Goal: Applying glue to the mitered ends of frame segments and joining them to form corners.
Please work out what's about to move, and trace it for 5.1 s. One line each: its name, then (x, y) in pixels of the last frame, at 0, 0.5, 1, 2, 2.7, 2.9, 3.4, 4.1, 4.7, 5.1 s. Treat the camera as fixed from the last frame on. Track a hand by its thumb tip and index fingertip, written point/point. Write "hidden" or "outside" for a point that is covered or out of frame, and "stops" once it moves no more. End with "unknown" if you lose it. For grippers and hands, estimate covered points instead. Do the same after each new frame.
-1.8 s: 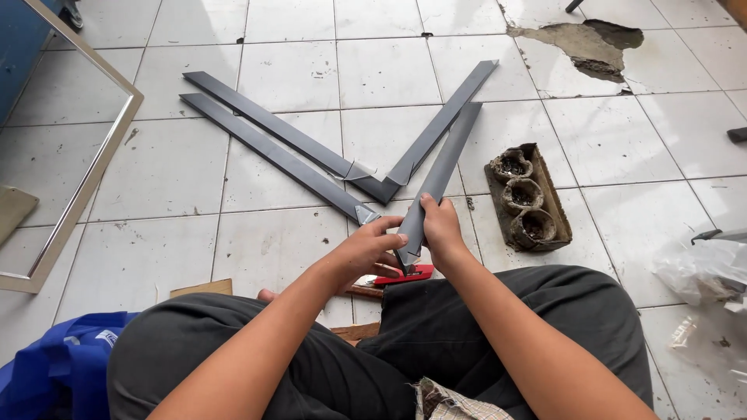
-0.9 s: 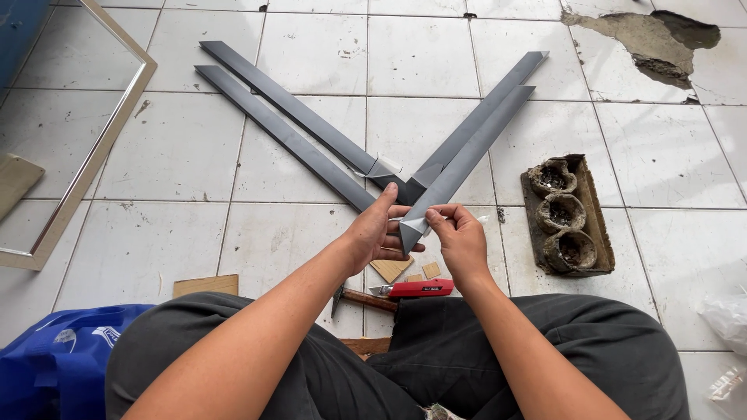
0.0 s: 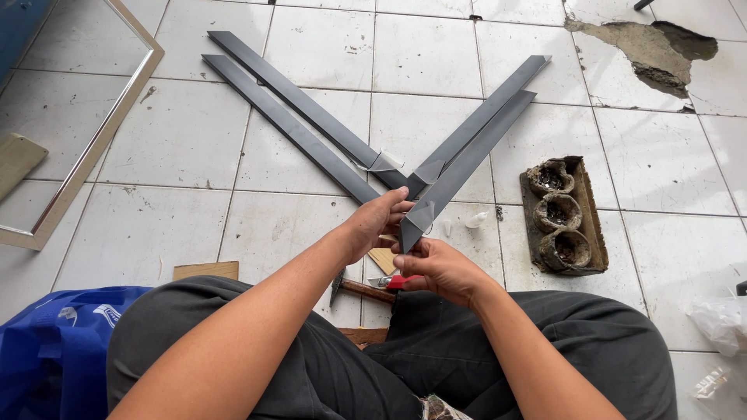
long grey frame segment: (296, 134) (300, 139) (306, 141) (307, 144) (296, 130) (296, 133) (302, 145) (286, 139) (290, 150) (294, 154)
short grey frame segment: (468, 163) (479, 154) (488, 154) (493, 150) (499, 144) (497, 145) (489, 148) (496, 142) (485, 152) (486, 152)
left hand: (405, 188)/(417, 205) (398, 205)/(402, 220) (388, 242)/(396, 217) (384, 252)/(400, 224) (384, 220)/(396, 195) (386, 219)/(397, 194) (400, 237)/(406, 211) (424, 275)/(424, 262) (385, 233)/(392, 212) (394, 238)/(400, 217)
right hand: (391, 258)/(390, 254) (428, 217)/(419, 228) (430, 232)/(441, 238) (437, 227)/(444, 232) (447, 218)/(450, 224) (448, 217)/(450, 223) (433, 228)/(443, 233) (445, 218)/(452, 222) (432, 231)/(437, 237) (432, 232)/(435, 239)

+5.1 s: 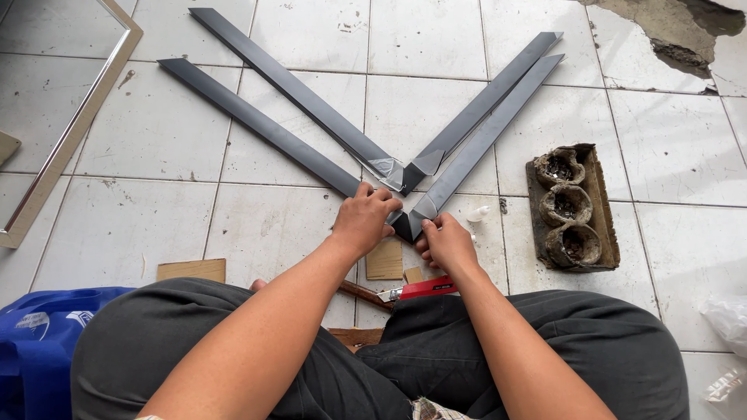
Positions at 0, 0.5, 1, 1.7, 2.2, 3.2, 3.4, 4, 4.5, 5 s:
short grey frame segment: (486, 138) (484, 137) (486, 137) (486, 136) (483, 135) (478, 124) stops

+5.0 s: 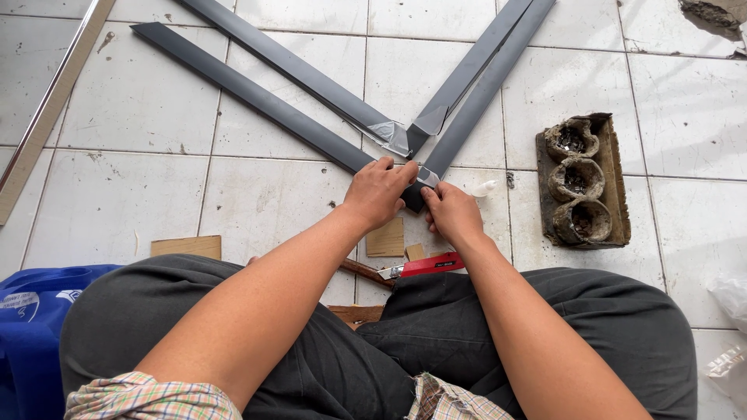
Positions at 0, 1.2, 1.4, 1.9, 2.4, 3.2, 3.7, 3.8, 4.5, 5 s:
small white glue bottle: (483, 189) (483, 189) (483, 189) (483, 189) (485, 189) (432, 228) stops
left hand: (396, 202)/(403, 183) (407, 194)/(422, 199) stops
right hand: (428, 191)/(426, 209) (421, 228)/(425, 220) (470, 229)/(473, 213) (511, 208)/(521, 194) (474, 193)/(472, 184) (430, 242)/(442, 235) stops

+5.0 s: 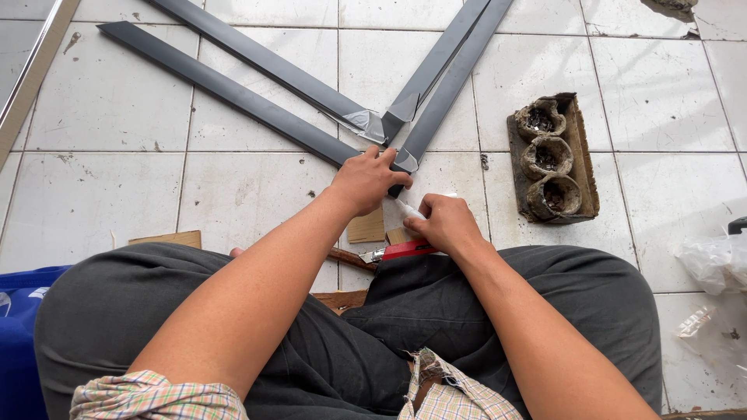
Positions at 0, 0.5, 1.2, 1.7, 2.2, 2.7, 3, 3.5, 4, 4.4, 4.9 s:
small white glue bottle: (411, 212) (411, 213) (411, 213) (419, 206) (479, 170) (472, 177) stops
right hand: (410, 224)/(423, 224) (410, 225)/(423, 222) (411, 224)/(423, 222) (419, 219)/(430, 214) (469, 181)/(486, 172) (486, 187)/(500, 172) (409, 197)/(423, 204) (394, 199)/(408, 209) (420, 195)/(419, 213) (429, 195)/(426, 235) (428, 197)/(424, 220)

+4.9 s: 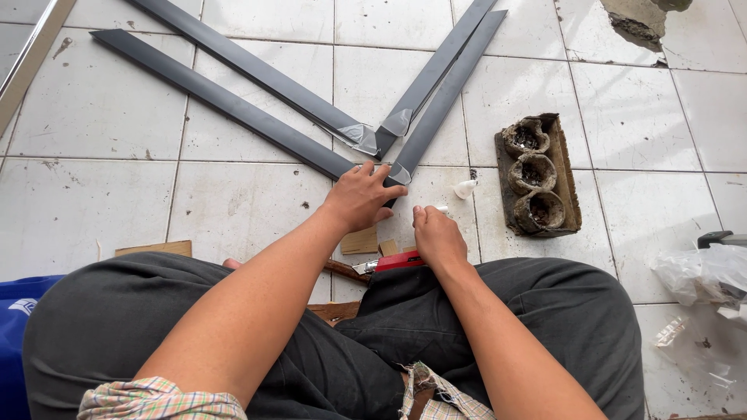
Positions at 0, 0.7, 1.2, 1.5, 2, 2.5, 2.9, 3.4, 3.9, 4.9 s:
long grey frame segment: (242, 111) (244, 113) (243, 117) (245, 117) (253, 106) (255, 104) (245, 112) (241, 117) (243, 109) (253, 98)
left hand: (389, 210)/(400, 189) (371, 200)/(367, 173) (363, 196)/(365, 173) (364, 197)/(370, 174) (364, 196)/(373, 174) (366, 196)/(372, 173) (363, 197)/(371, 173) (364, 198)/(369, 173) (363, 196)/(368, 171) (364, 196)/(375, 170)
right hand: (421, 209)/(417, 231) (418, 206)/(415, 242) (415, 203)/(405, 225) (414, 202)/(406, 220) (414, 204)/(410, 206) (410, 197)/(416, 186) (410, 192)/(410, 170) (410, 190)/(409, 166) (403, 187)/(414, 166) (402, 191)/(413, 168)

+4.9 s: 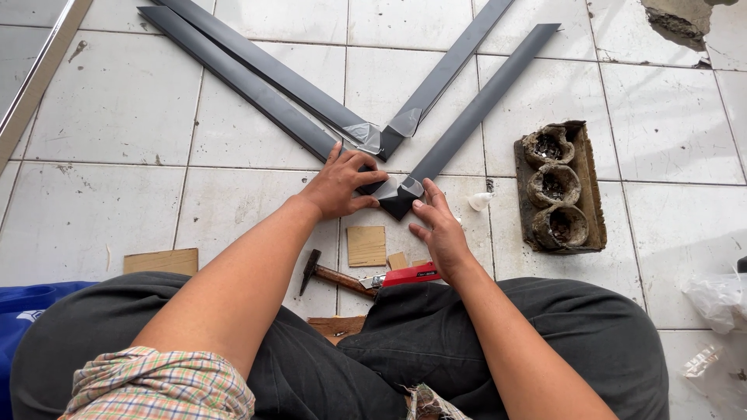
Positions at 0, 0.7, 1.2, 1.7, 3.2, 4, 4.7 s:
long grey frame segment: (266, 103) (273, 92) (272, 99) (271, 137) (266, 136) (297, 53) (326, 38)
short grey frame segment: (475, 113) (475, 86) (477, 95) (478, 140) (478, 142) (579, 105) (595, 159)
left hand: (376, 203)/(388, 177) (394, 187)/(397, 154) (390, 190)/(387, 163) (389, 228)/(384, 194) (370, 198)/(343, 194) (383, 165)/(361, 141) (389, 154)/(371, 122)
right hand: (416, 202)/(428, 177) (429, 193)/(438, 181) (438, 196)/(435, 194) (435, 196)/(417, 204) (420, 195)/(419, 208) (441, 191)/(430, 186) (442, 201)/(436, 182)

